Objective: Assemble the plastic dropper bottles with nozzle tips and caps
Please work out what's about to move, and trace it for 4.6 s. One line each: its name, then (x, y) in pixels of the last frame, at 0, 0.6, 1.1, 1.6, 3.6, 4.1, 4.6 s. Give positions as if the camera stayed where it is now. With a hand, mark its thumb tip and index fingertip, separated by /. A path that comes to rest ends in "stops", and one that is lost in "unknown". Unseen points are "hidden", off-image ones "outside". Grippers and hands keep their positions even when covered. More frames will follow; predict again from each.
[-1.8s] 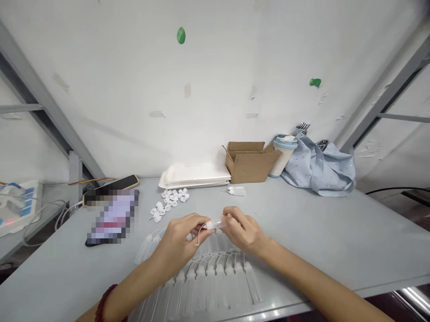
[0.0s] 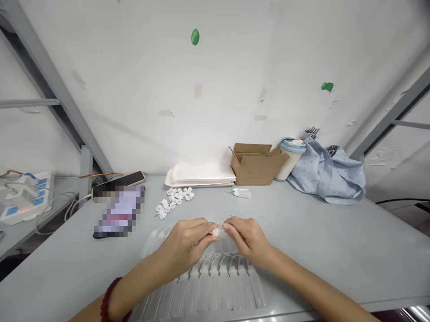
translucent dropper bottle with white cap: (220, 232) (222, 237) (222, 227) (238, 202) stops
left hand: (215, 233)/(219, 234) (221, 239)/(206, 260) (214, 228)/(213, 232) (179, 199)/(181, 201) (190, 207)/(201, 205) stops
right hand: (226, 225)/(227, 237) (228, 221)/(229, 237) (225, 218)/(228, 229) (239, 199)/(239, 197) unknown

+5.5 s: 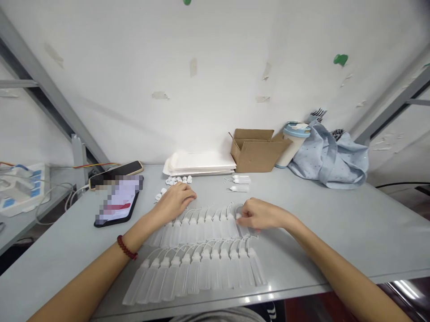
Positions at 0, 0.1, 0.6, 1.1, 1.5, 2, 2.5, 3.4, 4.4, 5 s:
translucent dropper bottle: (243, 225) (242, 225) (235, 201) (230, 212) (229, 215) stops
left hand: (193, 196)/(196, 200) (192, 195)/(195, 201) (214, 211)/(221, 212) (214, 213)/(222, 209) (218, 213)/(221, 213) (217, 214)/(213, 184) (222, 218)/(218, 224) (222, 220)/(220, 222) (222, 221)/(215, 236) (216, 217)/(215, 227)
right hand: (242, 221)/(256, 225) (242, 220)/(255, 225) (232, 203)/(241, 203) (226, 213)/(230, 211) (225, 218)/(228, 215) (224, 220)/(228, 213) (223, 223)/(226, 217) (224, 221)/(227, 216) (229, 216)/(226, 219) (223, 221)/(221, 213)

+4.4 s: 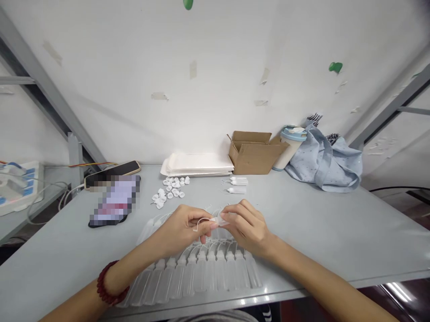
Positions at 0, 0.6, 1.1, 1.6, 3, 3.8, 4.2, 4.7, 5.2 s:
translucent dropper bottle: (223, 221) (223, 219) (224, 219) (223, 222) (244, 200) (244, 200) (245, 201) (241, 195) (240, 191)
white nozzle cap: (214, 221) (213, 217) (213, 219) (216, 222) (238, 203) (238, 203) (237, 204) (234, 194) (233, 190)
left hand: (218, 223)/(211, 238) (213, 219)/(211, 229) (214, 222)/(205, 235) (214, 227)/(206, 236) (180, 198)/(184, 202) (181, 199)/(184, 203) (185, 201)/(196, 196) (196, 208)/(202, 212) (196, 209)/(200, 211)
right hand: (225, 218)/(223, 221) (219, 223)/(218, 216) (221, 221)/(218, 221) (221, 212)/(235, 226) unknown

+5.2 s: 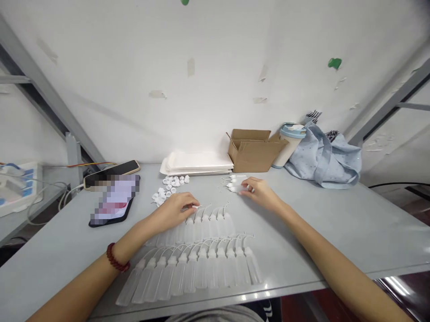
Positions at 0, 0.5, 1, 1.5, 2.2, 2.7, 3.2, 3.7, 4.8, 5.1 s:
translucent dropper bottle: (230, 225) (230, 225) (229, 225) (229, 224) (229, 204) (227, 212) (221, 210) (223, 212) stops
white nozzle cap: (196, 207) (195, 205) (194, 202) (192, 197) (206, 208) (214, 211) (209, 208) (211, 209) (214, 212) (212, 212)
left hand: (196, 207)/(200, 209) (195, 207)/(200, 202) (195, 203)/(197, 200) (193, 199)/(195, 192) (208, 208)/(207, 204) (214, 212)/(213, 208) (212, 208)/(209, 205) (212, 210)/(212, 206) (215, 209)/(211, 220) (216, 218)/(219, 220)
right hand: (239, 192)/(241, 190) (237, 196)/(242, 200) (228, 222)/(243, 230) (229, 222)/(244, 227) (230, 210)/(232, 208) (222, 215)/(223, 210) (222, 216)/(222, 210) (222, 217)/(220, 208) (227, 219)/(223, 215) (234, 218)/(226, 219)

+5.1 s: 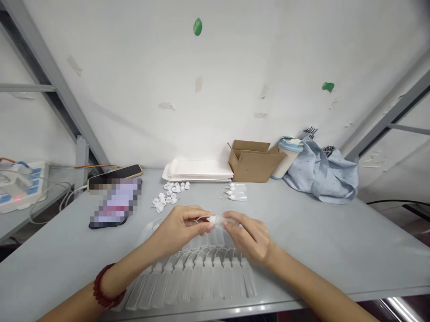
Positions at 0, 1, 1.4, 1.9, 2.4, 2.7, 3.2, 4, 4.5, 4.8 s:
translucent dropper bottle: (222, 220) (222, 225) (222, 226) (223, 231) (221, 227) (223, 232) (223, 218) (238, 203) (240, 206) (240, 206)
white nozzle cap: (212, 219) (214, 225) (212, 225) (213, 231) (212, 228) (212, 231) (215, 219) (231, 202) stops
left hand: (215, 224)/(218, 227) (217, 226)/(212, 245) (213, 227)/(203, 244) (217, 233)/(209, 254) (212, 231)/(205, 242) (217, 232)/(204, 255) (207, 220)/(197, 233) (174, 198)/(173, 200) (175, 197)/(171, 208) (173, 201)/(166, 210)
right hand: (232, 226)/(225, 226) (229, 225)/(221, 224) (227, 232)/(216, 221) (227, 238)/(216, 226) (223, 225)/(215, 231) (224, 239)/(215, 227) (224, 214)/(221, 224) (240, 202)/(237, 203) (222, 231)/(228, 236) (222, 231)/(230, 237)

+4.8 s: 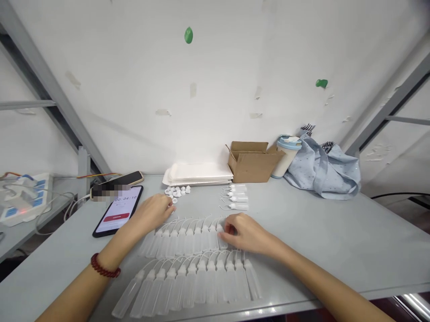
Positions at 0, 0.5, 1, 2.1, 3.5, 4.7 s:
translucent dropper bottle: (222, 237) (225, 228) (223, 215) (220, 223) (220, 222) (220, 227)
white nozzle cap: (174, 201) (183, 211) (209, 222) (209, 218) (209, 220) (209, 227)
left hand: (174, 206)/(168, 216) (184, 211)/(183, 214) (210, 223)/(212, 224) (209, 220)/(210, 218) (213, 222)/(210, 227) (207, 229)/(210, 239)
right hand: (223, 235)/(232, 240) (226, 230)/(233, 235) (224, 220)/(223, 214) (220, 231)/(219, 222) (225, 227)/(222, 220) (224, 233)/(219, 225)

